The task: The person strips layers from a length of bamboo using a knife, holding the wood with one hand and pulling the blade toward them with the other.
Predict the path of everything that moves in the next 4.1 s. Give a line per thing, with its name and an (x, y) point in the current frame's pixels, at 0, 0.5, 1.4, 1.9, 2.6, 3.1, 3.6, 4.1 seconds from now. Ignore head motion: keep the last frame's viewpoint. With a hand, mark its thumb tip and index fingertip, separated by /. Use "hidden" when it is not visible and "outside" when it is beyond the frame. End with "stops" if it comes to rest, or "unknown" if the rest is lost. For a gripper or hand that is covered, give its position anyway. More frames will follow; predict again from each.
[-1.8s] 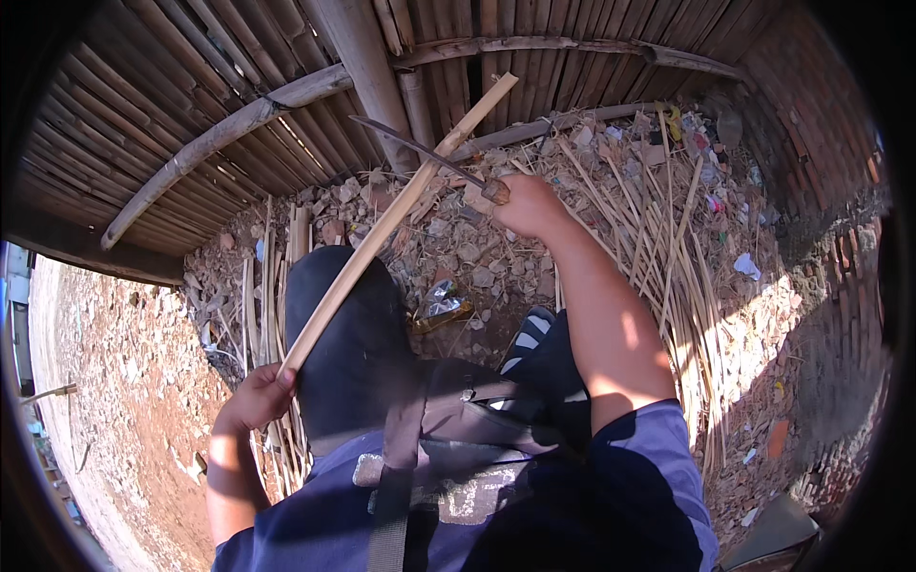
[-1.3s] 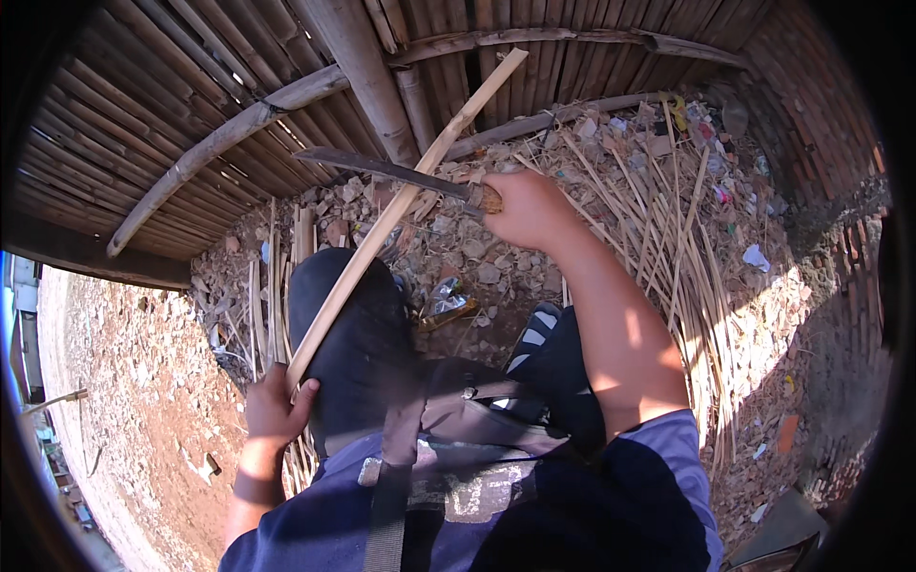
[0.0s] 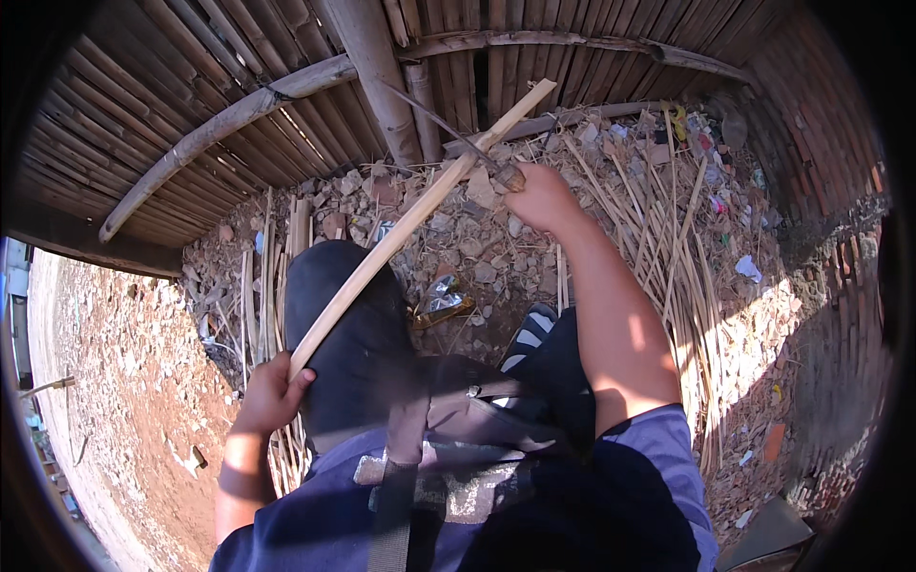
long flat bamboo strip: (411, 220) (411, 216) (414, 202) (413, 206) (416, 220) (420, 217) (419, 214) (420, 210)
long knife with wooden handle: (458, 139) (467, 121) (429, 138) (436, 135) (393, 212) (437, 163) (405, 208) (426, 171)
right hand: (504, 206)/(502, 193) (511, 203)/(509, 189) (501, 204)/(507, 183) (513, 201)/(513, 184) (488, 237)/(483, 223) (517, 215)/(512, 201) (499, 232)/(493, 214) (517, 212)/(513, 193)

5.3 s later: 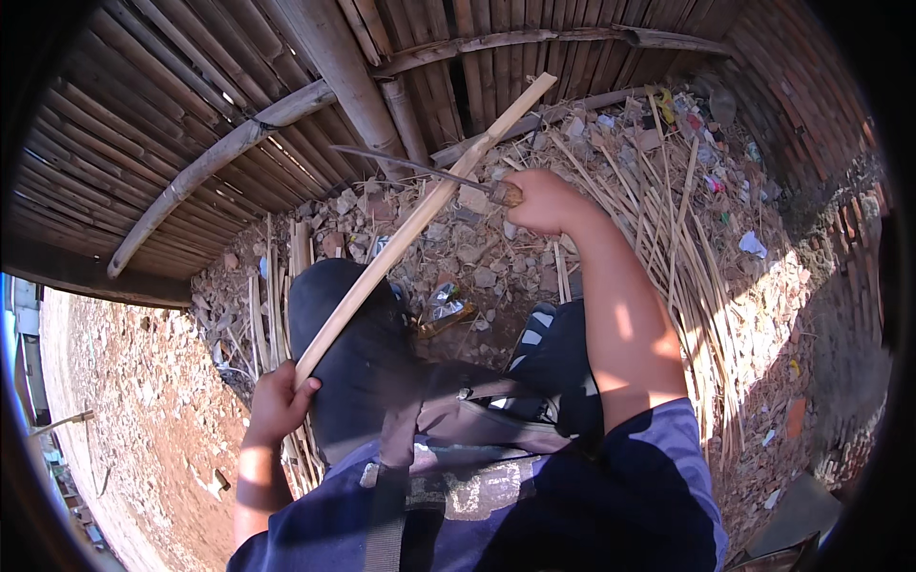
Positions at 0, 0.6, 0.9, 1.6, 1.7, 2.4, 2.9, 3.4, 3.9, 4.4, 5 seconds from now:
long flat bamboo strip: (417, 223) (418, 205) (414, 214) (396, 211) (395, 210) (406, 227) (412, 224) (418, 223) (409, 215) stops
long knife with wooden handle: (429, 170) (429, 148) (439, 155) (436, 145) (436, 146) (398, 215) (383, 230) (386, 216) (383, 199) (421, 136) (409, 157)
right hand: (513, 221)/(503, 206) (518, 196)/(518, 171) (518, 207)/(512, 184) (521, 196)/(516, 171) (518, 198)/(515, 172) (495, 233)/(491, 214) (484, 245)/(477, 224) (490, 229)/(488, 216) (478, 225)/(476, 208) (493, 197)/(491, 179) (489, 208)/(487, 185)

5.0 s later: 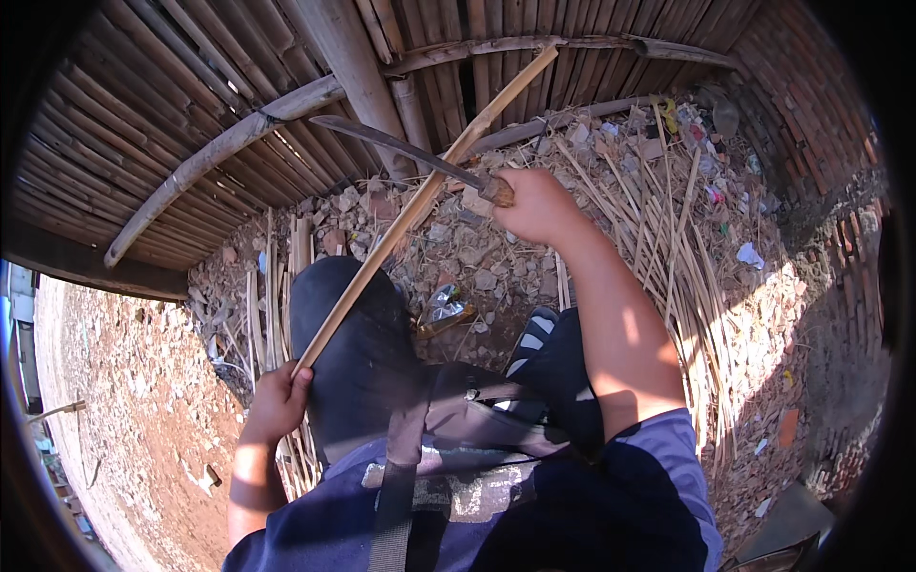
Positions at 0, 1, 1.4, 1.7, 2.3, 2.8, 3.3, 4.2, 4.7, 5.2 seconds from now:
long flat bamboo strip: (411, 210) (414, 206) (416, 205) (418, 205) (420, 206) (426, 205) (421, 207) (415, 215) (430, 220) (416, 213)
long knife with wooden handle: (419, 156) (406, 164) (410, 167) (416, 173) (404, 182) (409, 203) (439, 162) (465, 142) (499, 117) (439, 166)
right hand: (498, 211)/(496, 188) (491, 212)/(488, 186) (492, 213)/(489, 190) (508, 211)/(506, 195) (505, 219)/(506, 203) (515, 231)/(503, 204) (527, 214)/(517, 195) (526, 206)/(523, 196) (538, 193)/(538, 184) (510, 221)/(512, 210)

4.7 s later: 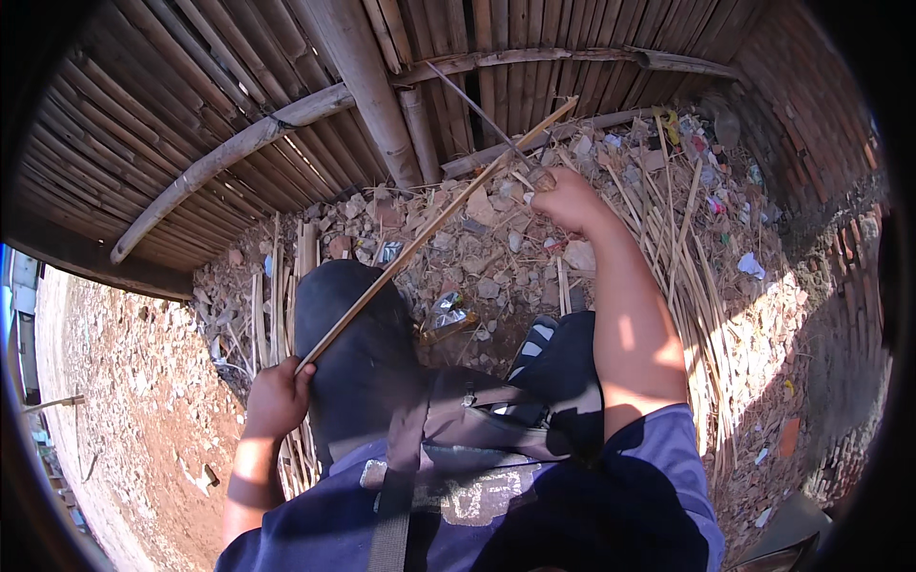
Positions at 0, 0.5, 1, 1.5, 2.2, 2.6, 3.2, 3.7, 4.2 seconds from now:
long knife with wooden handle: (495, 129) (437, 177) (459, 161) (464, 156) (418, 199) (409, 190) (416, 189) (438, 171) (403, 208)
right hand: (533, 202)/(533, 194) (507, 229)/(508, 219) (515, 222)/(511, 211) (518, 216)/(517, 207) (500, 244)/(499, 223) (482, 244)/(486, 224) (495, 236)/(497, 220) (503, 227)/(508, 212) (483, 243)/(487, 226)

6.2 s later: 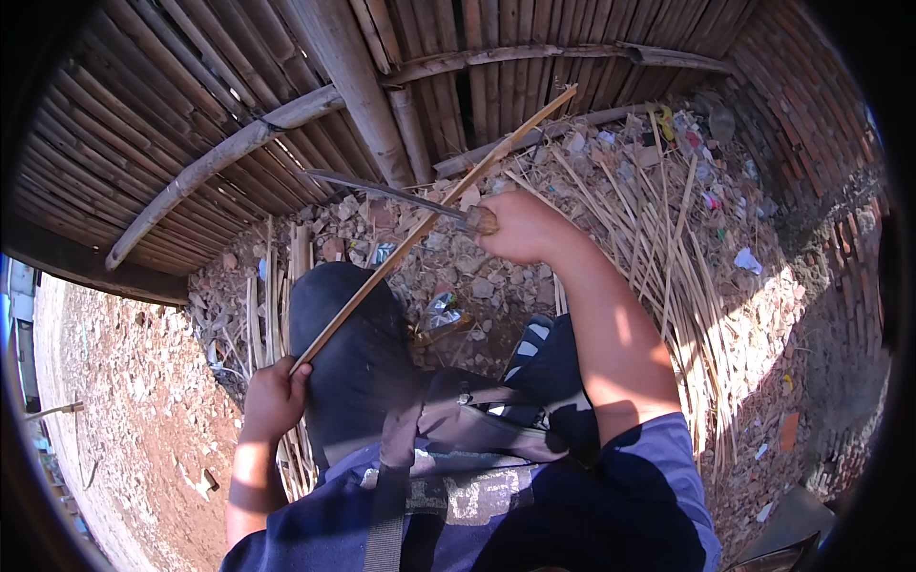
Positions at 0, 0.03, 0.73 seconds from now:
long knife with wooden handle: (405, 196) (404, 195) (388, 219)

